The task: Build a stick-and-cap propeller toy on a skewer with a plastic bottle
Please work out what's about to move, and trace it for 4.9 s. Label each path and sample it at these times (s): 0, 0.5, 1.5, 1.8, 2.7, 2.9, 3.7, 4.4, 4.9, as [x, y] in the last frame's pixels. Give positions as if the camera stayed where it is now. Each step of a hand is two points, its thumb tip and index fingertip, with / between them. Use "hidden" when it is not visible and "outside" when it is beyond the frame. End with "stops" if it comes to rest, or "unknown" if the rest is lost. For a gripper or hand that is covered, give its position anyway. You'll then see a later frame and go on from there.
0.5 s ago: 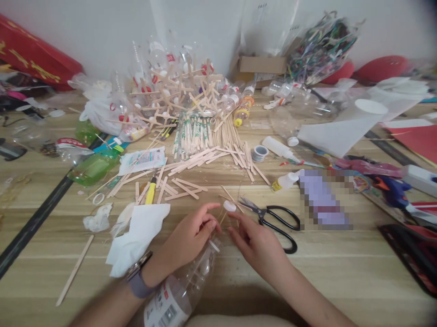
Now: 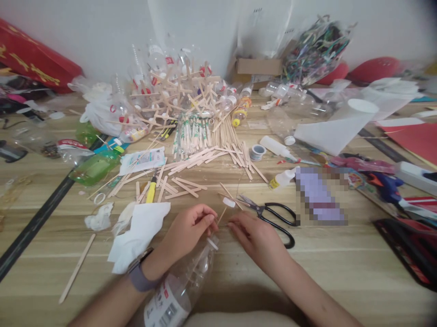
clear plastic bottle with red and white label: [176, 292] [176, 292] [176, 292] [176, 292] [176, 292] [176, 292] [176, 292] [176, 292] [144, 323]
skewer with white cap and stick propeller: [222, 215] [219, 219] [220, 217] [219, 218] [223, 216] [225, 214] [223, 216] [226, 223] [246, 207]
thin string: [227, 228] [228, 219] [225, 222] [225, 222] [231, 230] [232, 227] hidden hidden [257, 223]
left hand: [215, 215]/[217, 222] [214, 214]/[216, 218] [216, 222]/[219, 225] [216, 219]/[218, 223] [221, 223]/[220, 228] [220, 224]/[219, 230] [225, 221]/[223, 228] [225, 221]/[229, 214] [202, 278]/[211, 233]
right hand: [233, 223]/[228, 223] [236, 220]/[234, 223] [233, 220]/[230, 223] [234, 220]/[231, 223] [222, 211]/[227, 220] [223, 207]/[229, 218] [222, 213]/[226, 225] [224, 218]/[227, 223] [249, 197]/[251, 204]

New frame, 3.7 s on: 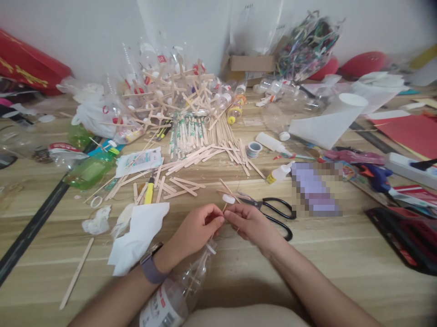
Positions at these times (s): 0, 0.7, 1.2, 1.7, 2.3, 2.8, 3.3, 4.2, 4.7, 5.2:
clear plastic bottle with red and white label: [173, 296] [173, 296] [148, 321] [101, 286] [124, 270] stops
skewer with white cap and stick propeller: [223, 213] [225, 219] [245, 202] [263, 194] [231, 218] [221, 212] [222, 212] [218, 208] [217, 204] [212, 202]
thin string: hidden hidden [256, 218] [273, 212] [244, 228] [240, 222] [240, 221] [231, 224] [228, 220] [234, 216]
left hand: [224, 218]/[223, 225] [225, 218]/[228, 210] [204, 274]/[211, 230] [168, 239]/[186, 217] [229, 220]/[229, 209] [221, 215]/[224, 217] [223, 211]/[222, 222] [223, 210]/[218, 222] [219, 207]/[215, 221] [216, 204]/[215, 216]
right hand: [222, 210]/[226, 221] [223, 215]/[226, 219] [247, 193]/[249, 200] [265, 186]/[270, 193] [225, 212]/[232, 221] [235, 208]/[236, 217] [244, 204]/[243, 210] [238, 220]/[239, 230] [234, 213]/[240, 224] [238, 208]/[237, 210]

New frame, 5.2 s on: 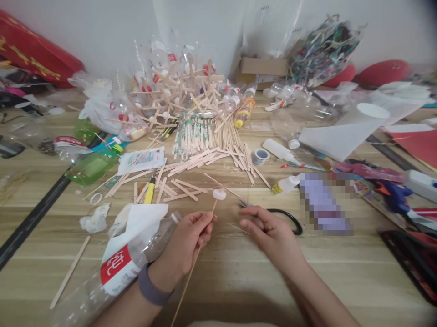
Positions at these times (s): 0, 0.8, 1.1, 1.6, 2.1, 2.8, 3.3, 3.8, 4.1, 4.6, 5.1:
skewer with white cap and stick propeller: [213, 210] [211, 209] [212, 210] [220, 215] [228, 222] [225, 233] [230, 225] [228, 232] [229, 221] [224, 215] [224, 219]
thin string: [235, 227] [236, 237] [236, 237] [225, 231] [229, 242] [228, 248] [226, 252] [226, 244] [225, 240] [225, 232] [224, 236]
left hand: [217, 213]/[215, 225] [215, 211]/[214, 224] [215, 211]/[213, 224] [223, 220]/[219, 232] [231, 229]/[224, 239] [228, 228]/[228, 236] [233, 231]/[228, 241] [238, 241]/[236, 246] [234, 233]/[234, 235] [225, 225]/[227, 225] [228, 227]/[222, 236]
right hand: [240, 219]/[239, 219] [243, 246]/[250, 257] [244, 241]/[251, 252] [228, 223]/[223, 222] [224, 226]/[227, 234] [228, 225]/[228, 232] [237, 224]/[227, 217] [229, 232]/[225, 237] [230, 231]/[224, 240] [229, 231]/[227, 242] [228, 251]/[217, 258]

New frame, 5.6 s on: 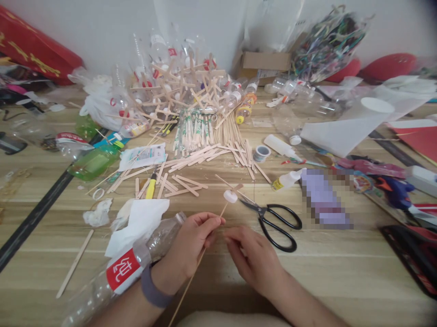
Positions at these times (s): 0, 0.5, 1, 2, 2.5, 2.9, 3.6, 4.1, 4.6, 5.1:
skewer with white cap and stick propeller: [223, 213] [225, 212] [225, 212] [227, 214] [229, 215] [233, 218] [233, 219] [232, 224] [233, 228] [235, 222]
thin string: [224, 232] [225, 226] [226, 224] [226, 228] [227, 229] [229, 234] [230, 236] [230, 236] [232, 237] [234, 229]
left hand: [224, 218]/[224, 225] [226, 219]/[228, 226] [224, 218]/[227, 224] [227, 219]/[229, 228] [229, 222]/[232, 229] [229, 224]/[234, 234] [228, 225]/[233, 239] [231, 228]/[234, 241] [230, 226]/[227, 248] [231, 222]/[229, 240]
right hand: [229, 238]/[221, 243] [226, 221]/[231, 235] [231, 223]/[228, 230] [226, 225]/[239, 222] [228, 225]/[239, 222] [229, 225]/[237, 226] [230, 225]/[230, 230] [237, 223]/[233, 230] [239, 224]/[232, 233] [247, 223]/[235, 219]

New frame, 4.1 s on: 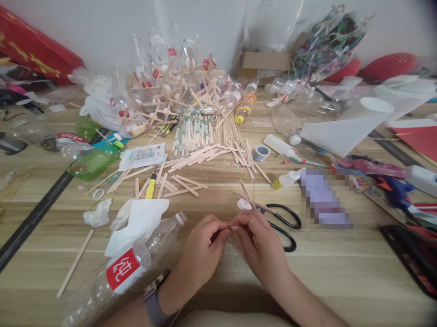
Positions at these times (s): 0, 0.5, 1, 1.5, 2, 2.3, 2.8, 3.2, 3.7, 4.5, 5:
skewer with white cap and stick propeller: [232, 223] [232, 228] [235, 222] [228, 213] [228, 212] [229, 212] [231, 215] [233, 218] stops
thin string: [230, 236] [232, 237] [234, 229] [228, 225] [226, 232] [227, 231] [232, 236] stops
left hand: [230, 228]/[234, 240] [230, 226]/[227, 248] [231, 222]/[229, 239] [227, 216]/[227, 230] [227, 218]/[227, 229] [227, 217]/[230, 226] [230, 221]/[232, 231] [231, 222]/[232, 235] [235, 225]/[235, 239] [231, 222]/[232, 237] [233, 222]/[232, 238]
right hand: [237, 223]/[233, 230] [238, 224]/[232, 233] [247, 223]/[235, 218] [234, 219]/[229, 224] [222, 232]/[221, 234] [231, 228]/[227, 232] [238, 223]/[232, 223] [236, 220]/[235, 220] [234, 221]/[231, 222] [234, 229]/[222, 222] [234, 227]/[220, 220]

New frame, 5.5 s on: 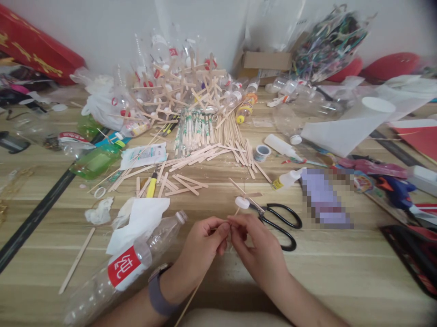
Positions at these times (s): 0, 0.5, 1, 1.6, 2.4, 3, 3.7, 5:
right hand: [235, 228]/[227, 221] [235, 227]/[234, 231] [234, 227]/[228, 225] [236, 225]/[233, 229] [236, 225]/[231, 226] [234, 230]/[226, 236] [238, 226]/[229, 223] [235, 222]/[235, 226]

